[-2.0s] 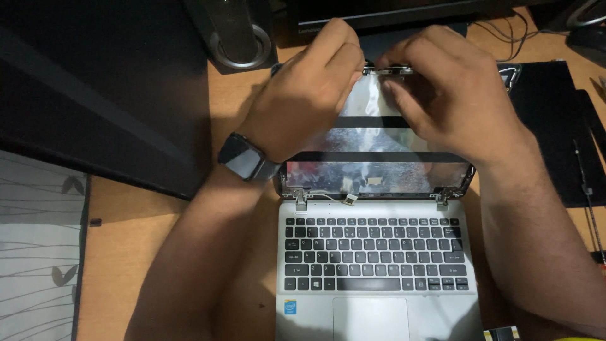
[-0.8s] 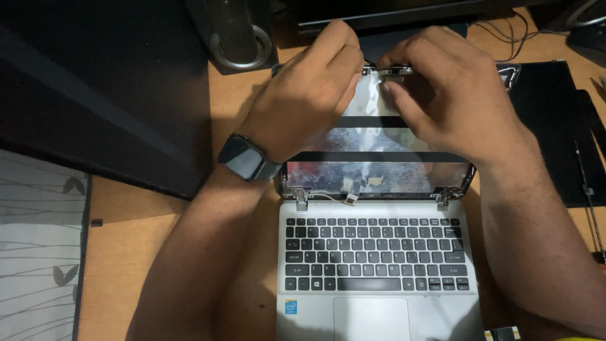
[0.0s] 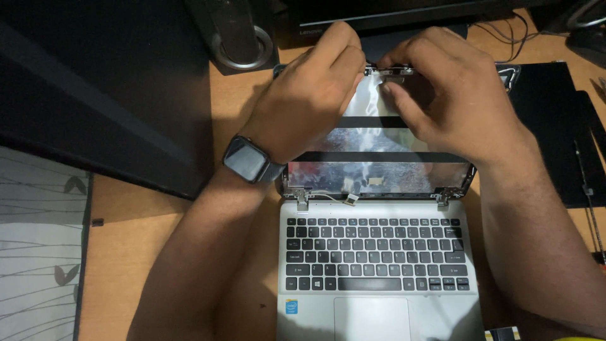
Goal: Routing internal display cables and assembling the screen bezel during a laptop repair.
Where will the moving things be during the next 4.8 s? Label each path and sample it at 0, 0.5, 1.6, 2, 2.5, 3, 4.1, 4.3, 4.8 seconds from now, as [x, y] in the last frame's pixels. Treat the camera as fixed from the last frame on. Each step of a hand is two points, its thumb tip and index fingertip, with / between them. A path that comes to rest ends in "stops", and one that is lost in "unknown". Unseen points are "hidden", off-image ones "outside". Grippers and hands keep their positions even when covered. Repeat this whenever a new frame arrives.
left hand: [357, 58]/[355, 72] [354, 58]/[354, 75] [350, 60]/[349, 74] [352, 66]/[346, 76] [361, 73]/[354, 72] [352, 69]/[351, 75] [333, 66]/[336, 71] [327, 65]/[331, 71] [296, 36]/[319, 15]
right hand: [387, 85]/[388, 66] [386, 84]/[388, 65] [381, 82]/[384, 78] [385, 80]/[381, 76] [400, 77]/[409, 50] [403, 78]/[411, 51] [494, 142]/[507, 119] [508, 154]/[518, 138] [549, 153]/[553, 140]

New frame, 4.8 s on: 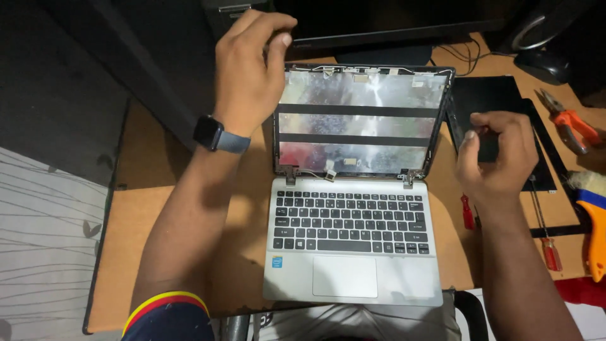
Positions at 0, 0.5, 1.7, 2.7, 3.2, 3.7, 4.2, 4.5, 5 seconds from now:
left hand: [280, 36]/[295, 24] [323, 75]/[331, 67] [327, 72]/[328, 70] [325, 64]/[331, 65] [337, 68]/[332, 67] [318, 52]/[325, 56] [325, 60]/[324, 61] [310, 61]/[314, 62] [288, 174]/[295, 167]
right hand: [475, 131]/[476, 120] [452, 137]/[448, 131] [436, 139]/[433, 132] [437, 138]/[437, 131] [439, 137]/[438, 133] [440, 137]/[437, 133] [444, 136]/[439, 132] [449, 132]/[445, 128] [449, 129]/[451, 129]

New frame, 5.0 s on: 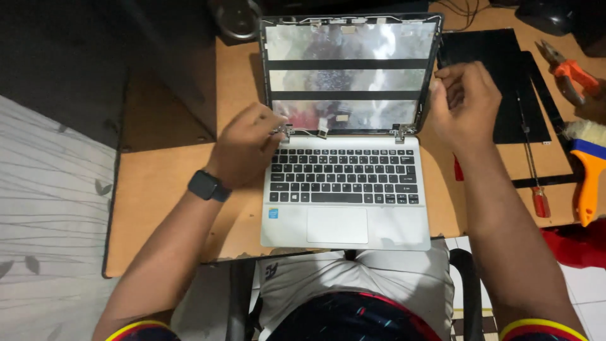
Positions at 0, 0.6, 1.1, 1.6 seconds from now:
left hand: [281, 129]/[287, 122] [285, 140]/[290, 132] [290, 148]/[297, 133] [274, 130]/[280, 120]
right hand: [439, 81]/[441, 81] [580, 70]/[557, 72] [546, 179]/[558, 165] [539, 181]/[539, 165]

